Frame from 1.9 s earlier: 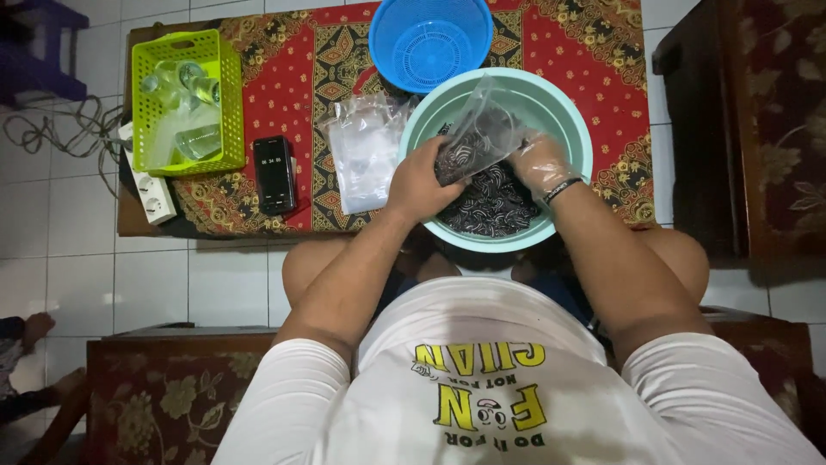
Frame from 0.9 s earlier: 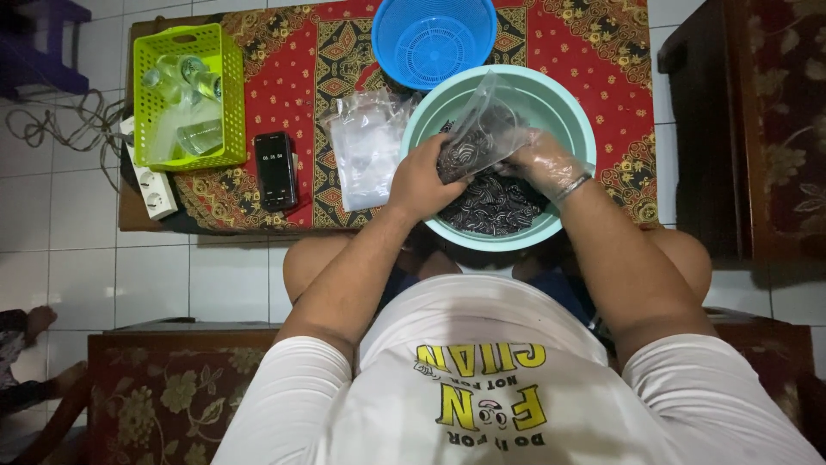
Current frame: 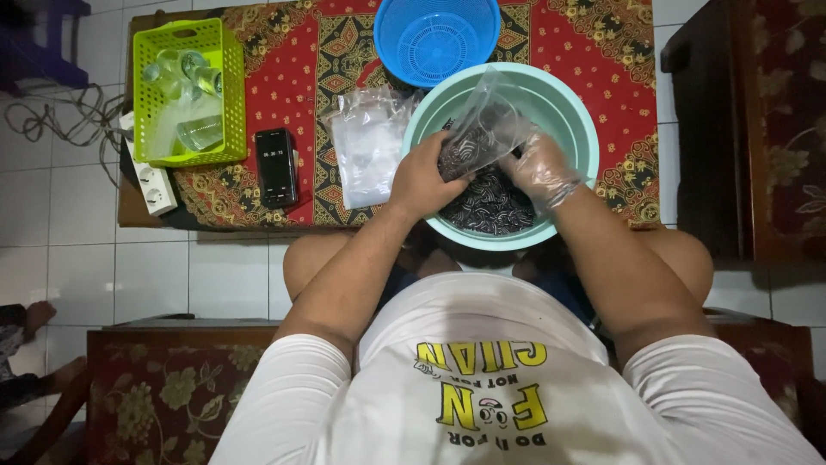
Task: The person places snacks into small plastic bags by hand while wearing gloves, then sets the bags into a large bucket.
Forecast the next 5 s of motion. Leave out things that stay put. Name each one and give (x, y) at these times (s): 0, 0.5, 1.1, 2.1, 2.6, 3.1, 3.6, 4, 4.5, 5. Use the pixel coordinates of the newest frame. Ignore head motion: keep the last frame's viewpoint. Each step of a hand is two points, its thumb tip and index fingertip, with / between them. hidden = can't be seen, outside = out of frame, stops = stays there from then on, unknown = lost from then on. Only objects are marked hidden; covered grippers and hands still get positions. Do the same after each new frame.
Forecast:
dark striped snack pieces: hidden hidden hidden hidden hidden (510, 153) (516, 149) (539, 96) (513, 89) hidden
right hand: (485, 141)/(488, 131) (492, 167)/(509, 171) (493, 151)/(501, 151) (557, 88)/(548, 85) (494, 160)/(505, 153) (503, 165)/(503, 160) (500, 154)/(502, 154) (544, 93)/(545, 92) (528, 88)/(517, 84) (566, 78)/(548, 73)

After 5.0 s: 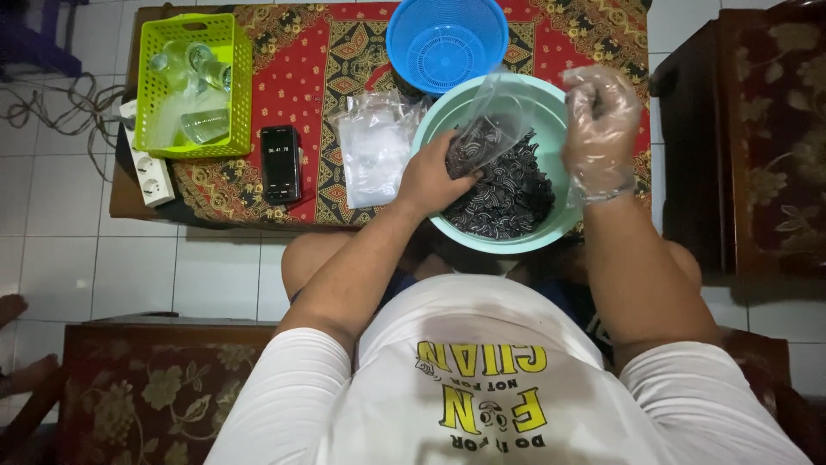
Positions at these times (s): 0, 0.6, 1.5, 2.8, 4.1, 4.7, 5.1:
clear plastic bag of dark snacks: (487, 134) (479, 130) (449, 135) (479, 138) stops
left hand: (479, 175)/(461, 132) (480, 173)/(455, 132) (476, 178)/(447, 145) (478, 179)/(455, 139) stops
right hand: (581, 87)/(566, 81) (480, 196)/(480, 177) (501, 165)/(519, 130) (506, 157)/(533, 144) (518, 131)/(523, 135) (505, 153)/(520, 154) (497, 169)/(515, 171)

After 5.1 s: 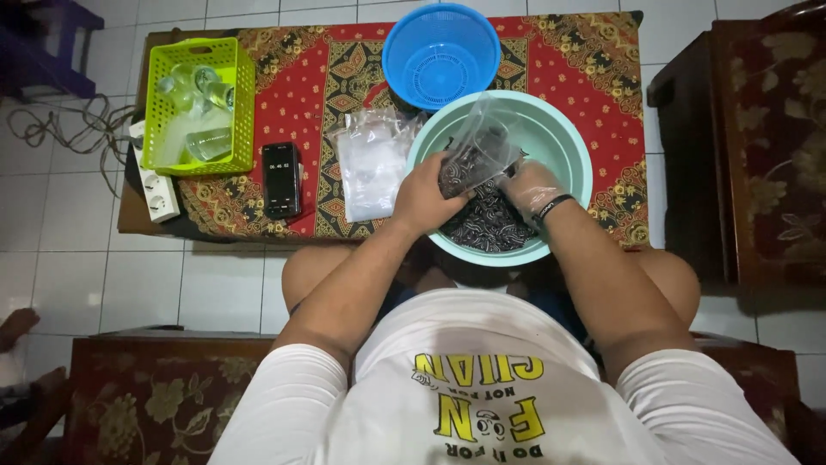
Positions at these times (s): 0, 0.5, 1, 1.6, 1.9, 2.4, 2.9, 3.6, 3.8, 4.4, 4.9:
right hand: (492, 181)/(510, 182) (501, 176)/(510, 176) (511, 165)/(516, 165) (497, 162)/(497, 149) (545, 114)/(549, 107) (523, 133)/(518, 129) (500, 180)/(502, 169) (478, 183)/(499, 183) (485, 194)/(497, 188) (494, 155)/(494, 157) (549, 109)/(534, 115)

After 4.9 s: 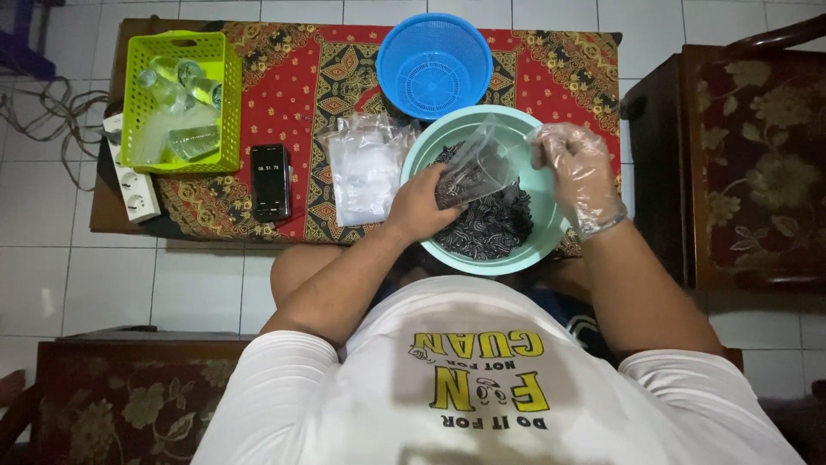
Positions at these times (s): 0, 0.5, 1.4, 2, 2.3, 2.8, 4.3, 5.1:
clear plastic bag of dark snacks: (475, 168) (475, 169) (451, 156) (455, 158) (459, 158) stops
right hand: (543, 136)/(530, 141) (523, 122)/(513, 109) (468, 210)/(466, 188) (472, 218)/(483, 213) (490, 180)/(504, 171) (481, 203)/(474, 195) (489, 212)/(486, 205) (479, 225)/(476, 217)

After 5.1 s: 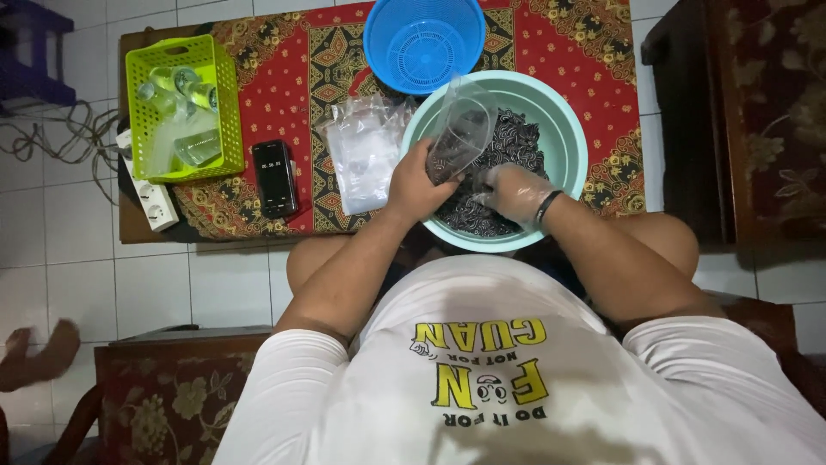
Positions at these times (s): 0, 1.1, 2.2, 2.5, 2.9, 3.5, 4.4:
right hand: (482, 200)/(478, 192) (509, 151)/(498, 139) (499, 166)/(491, 161) (499, 164)/(494, 160) (524, 114)/(513, 97) (512, 101)/(483, 68) (493, 193)/(490, 182)

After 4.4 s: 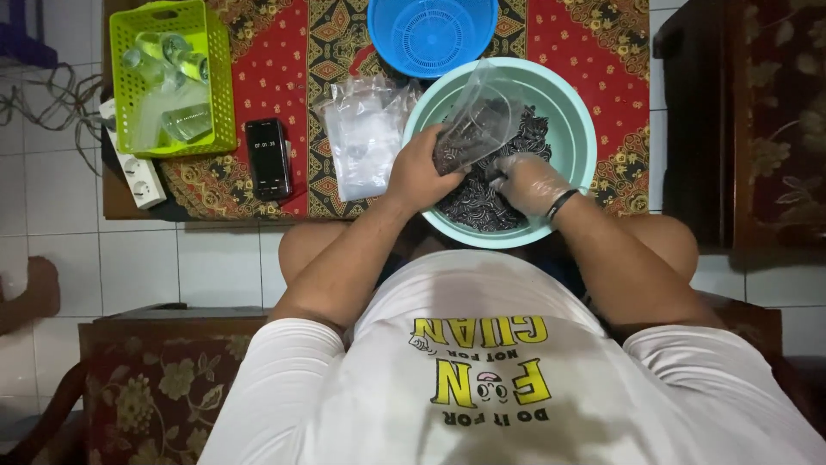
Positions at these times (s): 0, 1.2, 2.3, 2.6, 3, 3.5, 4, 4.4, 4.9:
right hand: (496, 185)/(493, 174) (504, 158)/(504, 159) (549, 89)/(542, 87) (493, 169)/(504, 169) (482, 180)/(489, 159) (483, 166)/(489, 167) (486, 174)/(499, 182) (478, 182)/(487, 177) (486, 175)/(490, 175)

